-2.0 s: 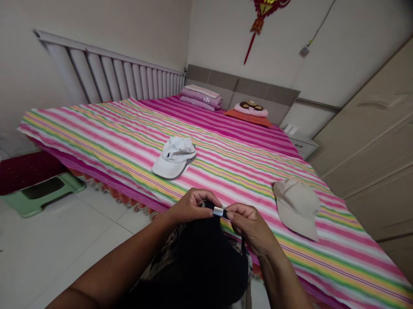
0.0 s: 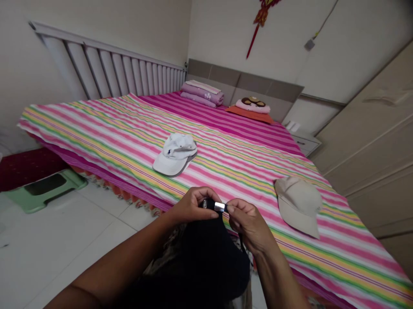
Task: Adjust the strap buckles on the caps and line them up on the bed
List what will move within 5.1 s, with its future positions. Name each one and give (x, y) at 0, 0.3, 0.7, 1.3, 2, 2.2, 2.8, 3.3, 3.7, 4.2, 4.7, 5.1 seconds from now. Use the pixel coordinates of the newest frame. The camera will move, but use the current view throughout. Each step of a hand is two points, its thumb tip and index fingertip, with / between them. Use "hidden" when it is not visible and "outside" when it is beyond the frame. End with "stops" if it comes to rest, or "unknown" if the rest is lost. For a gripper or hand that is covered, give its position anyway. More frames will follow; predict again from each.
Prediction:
dark navy baseball cap: (215, 257) (214, 257) (214, 258) (214, 259) (212, 257) (210, 257) (211, 260) (211, 263) (210, 265) (211, 264) (211, 264) (209, 262)
left hand: (218, 216)/(219, 203) (218, 213)/(219, 202) (220, 213)/(220, 203) (220, 213)/(218, 203) (220, 208)/(220, 202) (221, 204)/(223, 201) (222, 211)/(226, 201) (223, 214)/(225, 205) (222, 217)/(223, 209) (224, 213)/(222, 203) (221, 208)/(218, 210) (210, 206)/(205, 206)
right hand: (227, 205)/(227, 211) (226, 206)/(225, 213) (225, 205)/(226, 212) (227, 208)/(230, 213) (228, 207)/(229, 211) (228, 205)/(231, 213) (229, 206)/(230, 216) (229, 210)/(230, 218) (229, 213)/(231, 221) (222, 217)/(224, 201) (221, 217)/(220, 204) (223, 221)/(224, 220)

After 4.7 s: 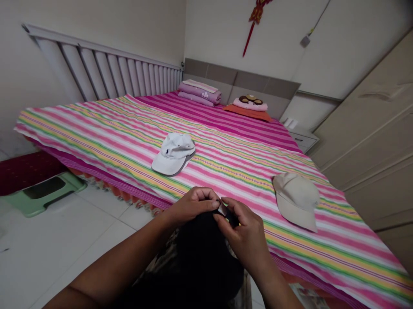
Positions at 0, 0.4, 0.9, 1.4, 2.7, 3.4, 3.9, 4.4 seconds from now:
dark navy baseball cap: (209, 258) (207, 256) (211, 260) (213, 257) (229, 272) stops
left hand: (218, 204)/(215, 206) (207, 203)/(203, 203) (220, 213)/(216, 217) (218, 205)/(214, 212) (237, 221)/(227, 220) (231, 222)/(223, 221) (234, 225)/(231, 230) (230, 224)/(226, 227)
right hand: (219, 213)/(217, 200) (221, 217)/(221, 216) (234, 207)/(222, 210) (240, 220)/(240, 228) (236, 232)/(233, 227) (233, 232)/(230, 229) (239, 220)/(230, 216) (246, 229)/(246, 236)

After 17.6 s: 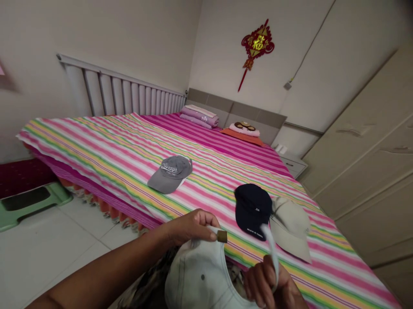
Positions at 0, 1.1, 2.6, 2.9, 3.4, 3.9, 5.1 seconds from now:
white baseball cap: (203, 276) (199, 285) (201, 285) (201, 285) (201, 284) (200, 285) (197, 284)
left hand: (217, 238)/(219, 234) (219, 235)/(216, 233) (221, 237)/(222, 234) (219, 240)/(223, 234) (222, 247)/(228, 234) (222, 248)/(231, 235) (221, 245)/(228, 232)
right hand: (289, 279)/(274, 285) (232, 242)/(236, 255) (227, 239)/(228, 250) (229, 237)/(229, 247) (231, 238)/(231, 249) (232, 236)/(233, 248) (228, 236)/(230, 248)

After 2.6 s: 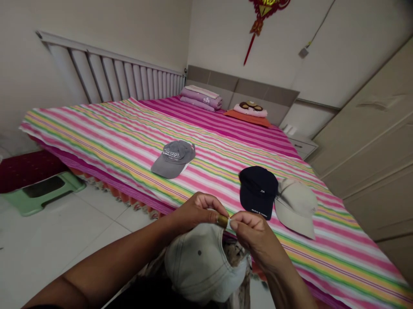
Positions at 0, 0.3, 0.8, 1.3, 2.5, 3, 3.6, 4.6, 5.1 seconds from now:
left hand: (224, 217)/(225, 214) (221, 221)/(226, 215) (225, 228)/(231, 215) (225, 229)/(234, 216) (224, 225)/(231, 213) (221, 225)/(227, 213) (219, 219)/(224, 210) (221, 220)/(226, 209) (220, 222)/(227, 210)

